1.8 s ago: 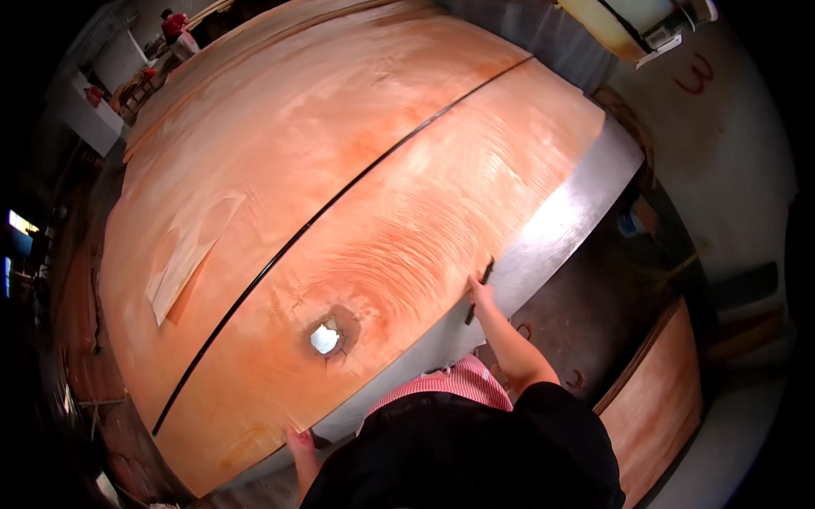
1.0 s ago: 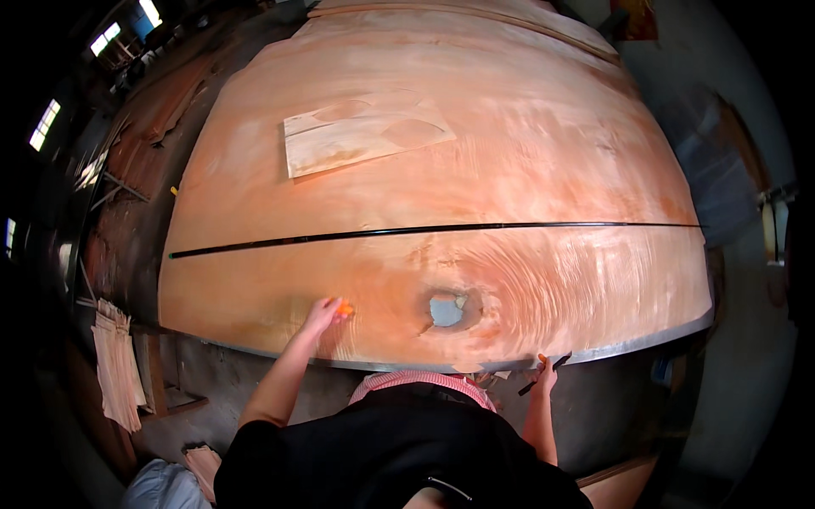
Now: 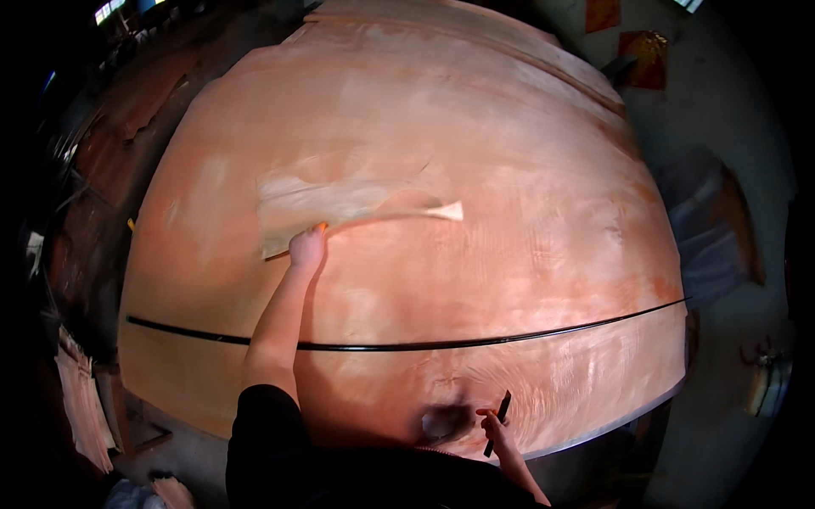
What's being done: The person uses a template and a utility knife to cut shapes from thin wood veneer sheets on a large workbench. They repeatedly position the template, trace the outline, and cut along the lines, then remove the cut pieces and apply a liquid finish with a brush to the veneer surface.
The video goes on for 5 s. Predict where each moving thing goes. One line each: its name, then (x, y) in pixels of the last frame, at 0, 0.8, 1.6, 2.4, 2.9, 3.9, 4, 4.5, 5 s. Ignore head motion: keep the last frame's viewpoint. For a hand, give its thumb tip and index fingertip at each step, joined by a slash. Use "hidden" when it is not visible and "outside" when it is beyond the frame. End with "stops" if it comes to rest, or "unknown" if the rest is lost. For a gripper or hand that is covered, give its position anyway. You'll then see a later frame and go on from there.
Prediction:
black utility knife: (498, 422) (473, 425) (514, 413) (506, 416) (405, 421) (463, 434) (479, 424) (435, 403) (403, 400)
small veneer piece with leaf-shaped cutouts: (350, 210) (333, 360) (393, 378) stops
left hand: (324, 236)/(323, 230) (339, 402)/(344, 397) (353, 409)/(361, 407) (425, 430)/(421, 411) (370, 408)/(356, 392) (391, 415)/(376, 395) stops
right hand: (490, 413)/(481, 414) (468, 415)/(450, 420) (502, 406)/(503, 413) (497, 422)/(504, 423) (415, 434)/(415, 433) (486, 437)/(475, 436) (504, 420)/(496, 417) (457, 400)/(452, 398) (420, 393)/(420, 387)

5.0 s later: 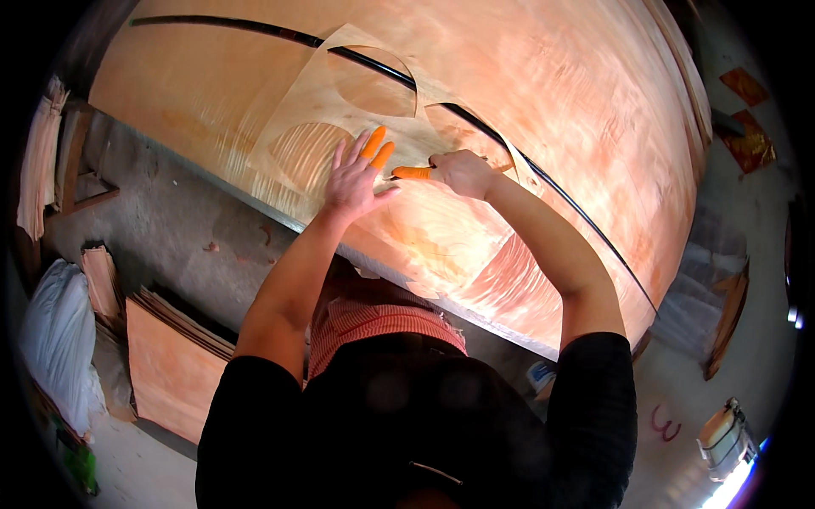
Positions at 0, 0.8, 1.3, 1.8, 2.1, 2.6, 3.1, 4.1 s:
black utility knife: (413, 174) (473, 189) (457, 259) (450, 271) (486, 278) (527, 241) (479, 256) (465, 230)
small veneer piece with leaf-shaped cutouts: (388, 143) (388, 143) (388, 143) (388, 143) (388, 143) (405, 157) (375, 199) (242, 265)
left hand: (394, 188)/(390, 147) (427, 203)/(445, 182) (426, 205)/(443, 180) (427, 204)/(446, 180) (426, 205)/(444, 180) (429, 210)/(445, 195) (425, 208)/(444, 200) (235, 281)/(232, 277)
right hand: (438, 174)/(440, 170) (493, 211)/(489, 206) (450, 276)/(452, 278) (441, 292)/(444, 291) (482, 280)/(484, 279) (517, 229)/(516, 235) (452, 270)/(443, 274) (458, 239)/(464, 234)

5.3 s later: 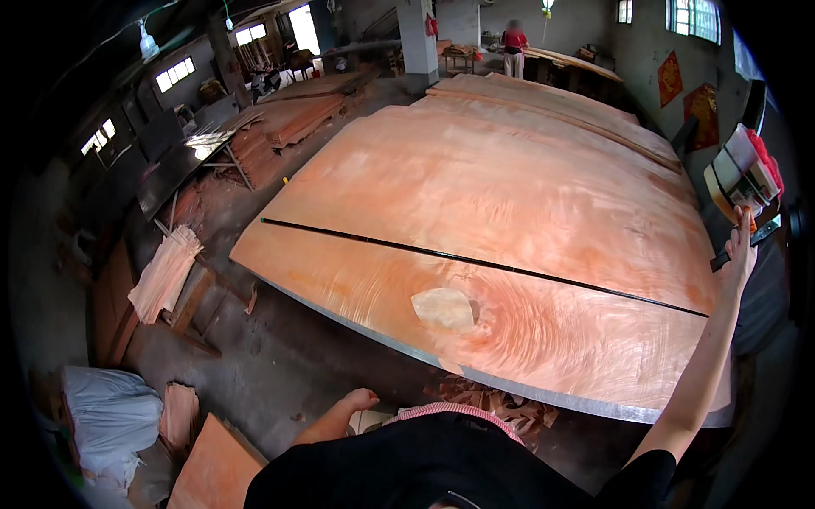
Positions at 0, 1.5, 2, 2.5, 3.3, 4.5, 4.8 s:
black utility knife: (745, 244) (600, 348) (519, 420) (596, 386) (554, 378) (489, 367) (490, 353)
white tape strip: hidden (682, 279) (682, 313) (680, 306) (627, 272) (476, 362) (478, 350)
left hand: (379, 401)/(375, 400) (473, 350)/(472, 334) (583, 396)/(587, 390) (585, 373)/(587, 370) (541, 312)/(540, 301) (458, 354)/(466, 331) (460, 361)/(470, 335)
right hand: (747, 216)/(743, 207) (592, 334)/(592, 339) (521, 393)/(519, 394) (597, 374)/(591, 368) (544, 365)/(538, 364) (477, 372)/(476, 375) (479, 356)/(477, 361)

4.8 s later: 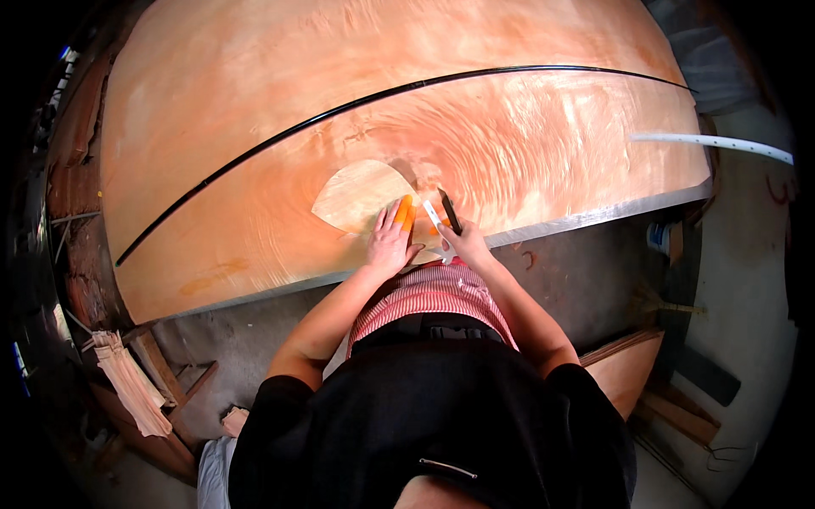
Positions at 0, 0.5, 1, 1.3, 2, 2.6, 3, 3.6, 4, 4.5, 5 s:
black utility knife: (451, 215) (444, 215) (525, 229) (452, 223) (352, 196) (346, 199) (396, 164) (404, 158) (423, 227) (451, 219) (396, 219)
white tape strip: (434, 219) (433, 224) (504, 225) (429, 227) (331, 207) (336, 208) (369, 160) (395, 166) (407, 225) (437, 225) (385, 233)
left hand: (422, 246)/(413, 208) (427, 246)/(424, 208) (403, 228)/(389, 198) (355, 233)/(331, 208) (346, 234)/(324, 217) (347, 236)/(320, 213) (342, 217)/(320, 200) (368, 186)/(365, 172) (396, 242)/(394, 216) (401, 258)/(388, 228) (366, 264)/(346, 237)
right hand: (442, 228)/(441, 232) (440, 224)/(441, 228) (515, 228)/(509, 235) (439, 232)/(448, 239) (341, 210)/(349, 216) (343, 211)/(353, 214) (378, 167)/(383, 174) (406, 169)/(413, 174) (410, 230)/(416, 242) (443, 232)/(448, 239) (387, 233)/(389, 238)

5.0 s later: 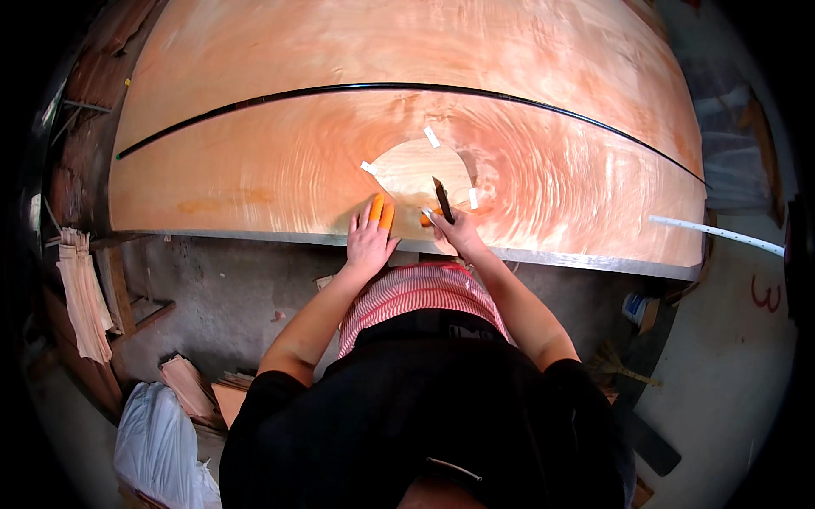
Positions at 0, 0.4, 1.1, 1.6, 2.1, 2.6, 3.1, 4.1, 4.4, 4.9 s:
large wood veneer sheet: (407, 61) (407, 61) (407, 61) (407, 61) (369, 39) (377, 45) (395, 44) (412, 25) (390, 9) (368, 15)
black utility knife: (444, 205) (416, 200) (420, 218) (470, 236) (497, 251) (525, 239) (563, 212) (427, 266) (477, 268) (542, 253)
white tape strip: (429, 215) (400, 204) (432, 225) (454, 240) (481, 249) (514, 221) (556, 185) hidden hidden (540, 236)
veneer offcut with a knot hole: hidden hidden hidden hidden hidden hidden (418, 185) (369, 260) hidden hidden
left hand: (398, 240)/(390, 206) (398, 238)/(389, 206) (393, 246)/(401, 217) (401, 236)/(399, 212) (285, 231)/(300, 229) (273, 196)/(276, 207) (244, 152)/(252, 161) (230, 124)/(239, 135) (261, 196)/(270, 208) (284, 217)/(287, 213)
right hand: (432, 215)/(431, 221) (406, 212)/(408, 220) (418, 226)/(425, 233) (459, 245)/(459, 251) (485, 258)/(487, 262) (515, 229)/(512, 235) (553, 196)/(548, 205) (444, 255)/(441, 253) (470, 269)/(467, 269) (538, 239)/(533, 244)

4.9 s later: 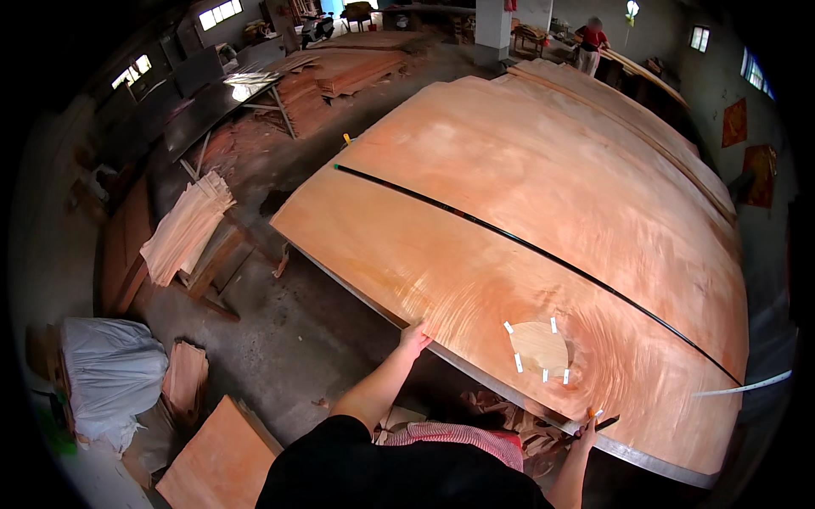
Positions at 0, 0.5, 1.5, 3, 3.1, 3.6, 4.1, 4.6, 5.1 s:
large wood veneer sheet: (535, 210) (522, 208) (491, 248) stops
black utility knife: (596, 428) (597, 432) (451, 296) (333, 245) (322, 235) (319, 227) (324, 233) (301, 218) (301, 218)
long black rod: (522, 243) (522, 243) (522, 243) (418, 214) (416, 216) (413, 220) (408, 207) (411, 213) (403, 216)
white tape strip: (599, 414) (601, 416) (447, 279) (339, 237) (327, 225) (322, 218) (330, 225) (323, 221) (316, 216)
left hand: (427, 319)/(426, 320) (424, 344)/(425, 347) (327, 364)/(333, 368) (318, 186)/(320, 184) (319, 179)/(322, 177) (308, 170)/(313, 169) (310, 160)/(314, 160) (310, 163)/(313, 164) (299, 170)/(303, 170)
right hand: (597, 416)/(591, 419) (599, 418)/(595, 420) (446, 283)/(439, 283) (336, 238)/(334, 241) (325, 227)/(321, 231) (320, 218)/(314, 224) (319, 225)/(314, 237) (302, 219)/(315, 214) (295, 221)/(305, 223)

